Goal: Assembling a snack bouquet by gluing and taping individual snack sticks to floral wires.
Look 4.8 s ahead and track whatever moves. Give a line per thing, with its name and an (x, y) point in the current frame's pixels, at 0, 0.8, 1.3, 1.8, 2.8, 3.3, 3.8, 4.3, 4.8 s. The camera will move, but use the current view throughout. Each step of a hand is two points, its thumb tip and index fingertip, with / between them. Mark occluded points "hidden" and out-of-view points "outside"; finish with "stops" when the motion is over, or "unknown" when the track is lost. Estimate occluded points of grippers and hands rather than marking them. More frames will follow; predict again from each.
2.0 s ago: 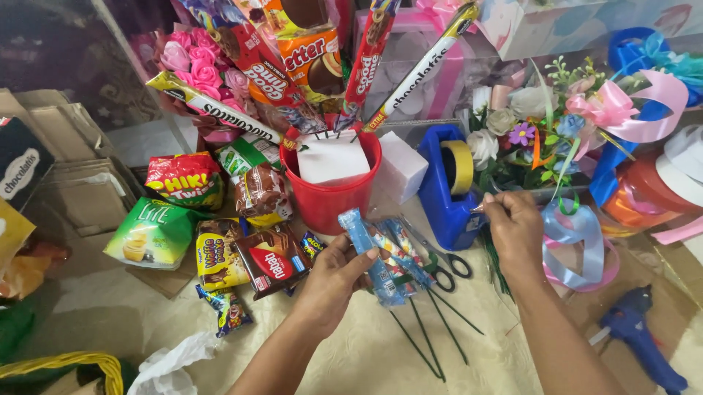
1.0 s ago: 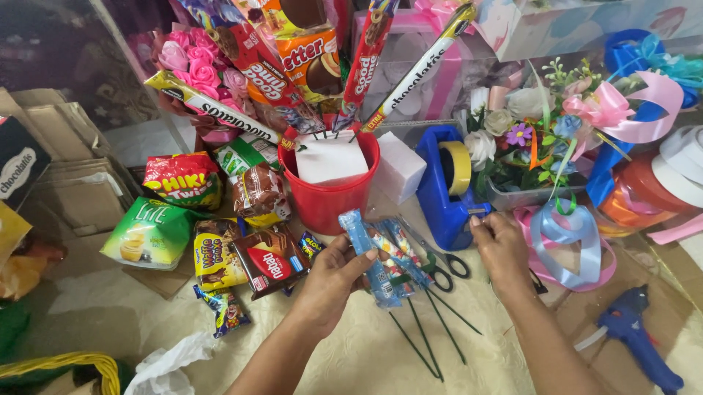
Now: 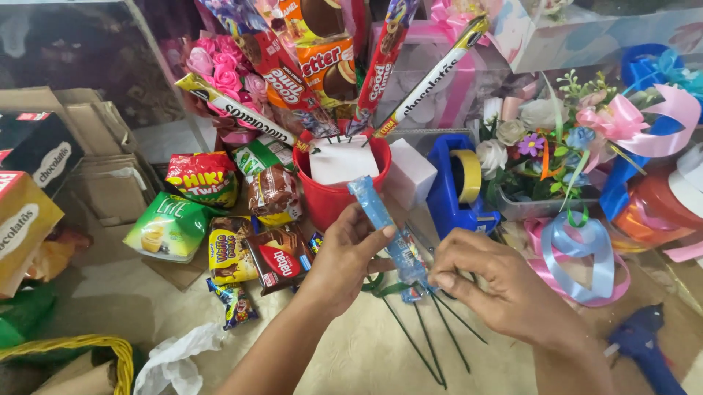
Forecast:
blue wrapped snack stick: (390, 233) (386, 229) (387, 230) (384, 226) (381, 219) (385, 223) stops
piece of clear tape: (429, 280) (411, 264) hidden hidden hidden hidden hidden hidden hidden
left hand: (393, 227)/(387, 210) (390, 216)/(380, 206) (389, 216)/(381, 210) (388, 216)/(378, 201) (389, 218)/(377, 200) (391, 220)/(381, 201) (391, 221)/(379, 202) (400, 231)/(383, 201) (407, 234)/(382, 200)
right hand: (436, 276)/(438, 289) (421, 260)/(413, 264) (421, 257)/(409, 249) (418, 245)/(406, 235) (415, 243)/(408, 221) (417, 245)/(411, 245) (422, 241)/(420, 253) (422, 237)/(422, 240) (406, 236)/(421, 238)

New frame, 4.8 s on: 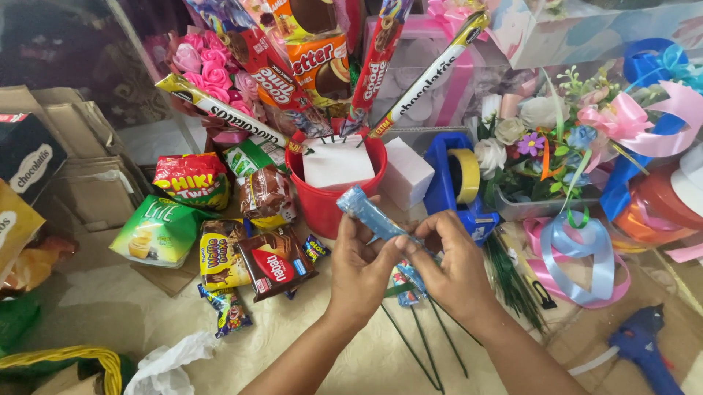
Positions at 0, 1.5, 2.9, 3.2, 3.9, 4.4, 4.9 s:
blue wrapped snack stick: (387, 228) (372, 222) (448, 287) (444, 285) (432, 281) (435, 285) (437, 288)
blue hot glue gun: (640, 341) (640, 341) (641, 340) (672, 346) (526, 366) (511, 355) (514, 354)
left hand: (404, 238)/(378, 203) (388, 229)/(360, 198) (446, 280)/(449, 259) (443, 279)/(446, 263) (432, 275)/(438, 264) (437, 279)/(440, 266) (439, 283)/(442, 268)
right hand: (403, 241)/(418, 242) (407, 251)/(402, 211) (643, 388)/(665, 349) (659, 380)/(694, 366) outside/(514, 375) (512, 384)/(521, 375) (517, 383)/(531, 385)

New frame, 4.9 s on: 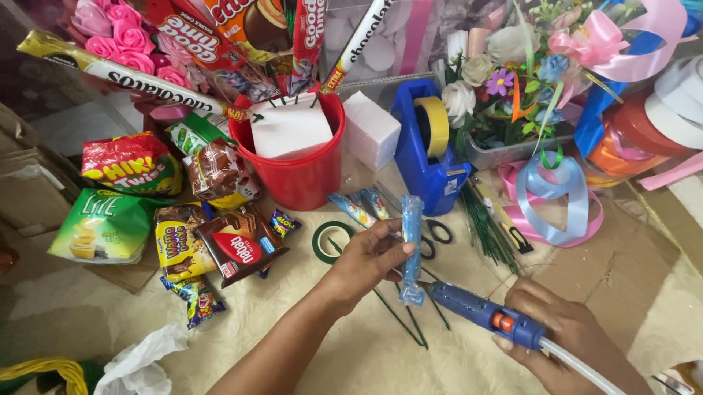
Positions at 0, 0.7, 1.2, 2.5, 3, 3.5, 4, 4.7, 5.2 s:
blue wrapped snack stick: (412, 250) (411, 250) (412, 251) (410, 251) (412, 250) (420, 266) stops
blue hot glue gun: (488, 313) (483, 319) (485, 322) (481, 321) (481, 323) (535, 270) (525, 287) (505, 283) (506, 285)
left hand: (412, 246)/(416, 229) (412, 246)/(416, 230) (412, 246)/(417, 229) (411, 245)/(416, 230) (412, 245)/(416, 229) (418, 264)/(432, 248) (416, 277)/(438, 252) stops
right hand: (495, 335)/(510, 334) (492, 341)/(494, 329) (495, 345)/(519, 344) (489, 343)/(514, 341) (488, 346)/(512, 340) (535, 297)/(535, 273) (530, 312)/(526, 288) (511, 302)/(524, 297) (514, 305)/(531, 309)

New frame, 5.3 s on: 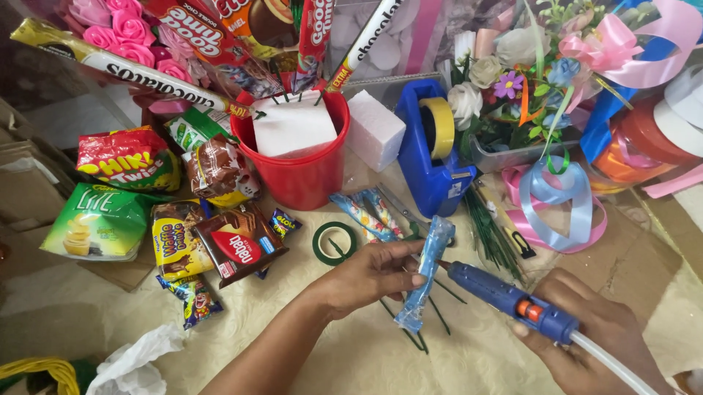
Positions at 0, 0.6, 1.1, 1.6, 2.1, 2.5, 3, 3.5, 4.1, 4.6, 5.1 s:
blue wrapped snack stick: (425, 274) (424, 273) (422, 271) (423, 271) (424, 272) (419, 269) (420, 270) (419, 270) (403, 248) (358, 214) (322, 232)
blue hot glue gun: (510, 298) (508, 302) (506, 299) (508, 295) (510, 286) (502, 291) (501, 290) (504, 306) (625, 284) (616, 284) (616, 284)
green floral wire: (391, 313) (391, 313) (391, 313) (391, 313) (391, 313) (391, 313) (391, 313) (391, 313) (391, 313) (391, 313) (372, 300)
left hand: (422, 281)/(441, 252) (423, 280)/(441, 255) (421, 276)/(439, 255) (420, 278)/(438, 257) (421, 280)/(441, 256) (417, 274)/(435, 257) (417, 279)/(437, 252) (418, 276)/(437, 252) (400, 253)/(414, 224) (355, 221)/(365, 190) (320, 239)/(325, 210)
right hand: (514, 320)/(530, 317) (511, 323)/(525, 320) (507, 323)/(512, 300) (512, 314)/(526, 310) (514, 304)/(536, 304) (508, 313)/(516, 296) (505, 308)/(526, 306) (500, 319)/(517, 315) (617, 315)/(647, 301) (548, 290)/(550, 268) (381, 306)/(391, 290)

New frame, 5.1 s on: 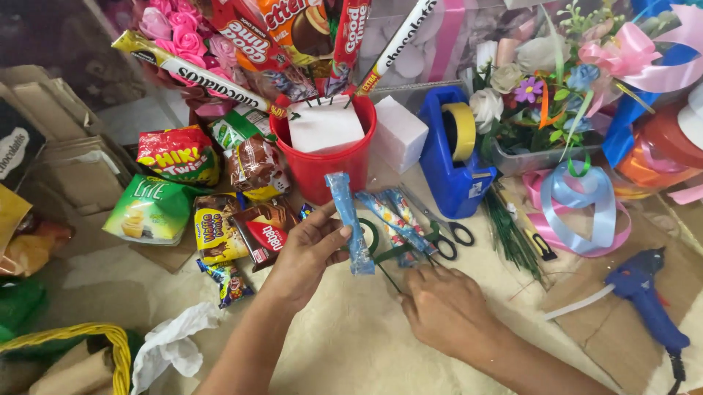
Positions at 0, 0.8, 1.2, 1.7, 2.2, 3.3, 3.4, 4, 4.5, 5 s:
blue wrapped snack stick: (349, 223) (360, 239) (381, 236) stops
green floral wire: (395, 286) (430, 296) (445, 287) (418, 284) (404, 289) (401, 284) stops
left hand: (348, 228)/(353, 203) (364, 246)/(354, 218) (386, 246)/(375, 218) (382, 243)/(373, 215) (382, 243)/(380, 219) stops
right hand: (402, 298)/(412, 284) (432, 281)/(425, 277) (447, 279)/(438, 276) (426, 299)/(420, 298) (410, 298)/(415, 303) (409, 293)/(412, 300) (408, 292)/(412, 300) (411, 292)/(415, 300) (411, 293)/(415, 301) (408, 293)/(412, 296)

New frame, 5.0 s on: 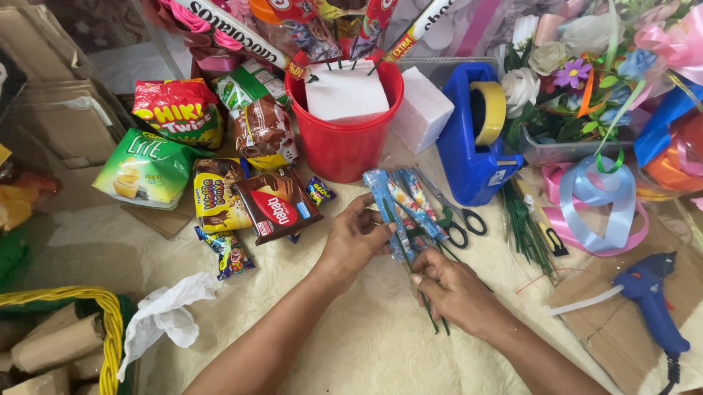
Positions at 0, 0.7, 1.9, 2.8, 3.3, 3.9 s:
green floral wire: (411, 268) (409, 270) (410, 275) (410, 283) stops
piece of clear tape: hidden hidden hidden (500, 137) (503, 162) (496, 170)
right hand: (414, 277)/(418, 280) (415, 279)/(406, 258) (475, 233)/(463, 205) (504, 136)/(505, 147) (513, 165)/(507, 179) (500, 177)/(497, 188)

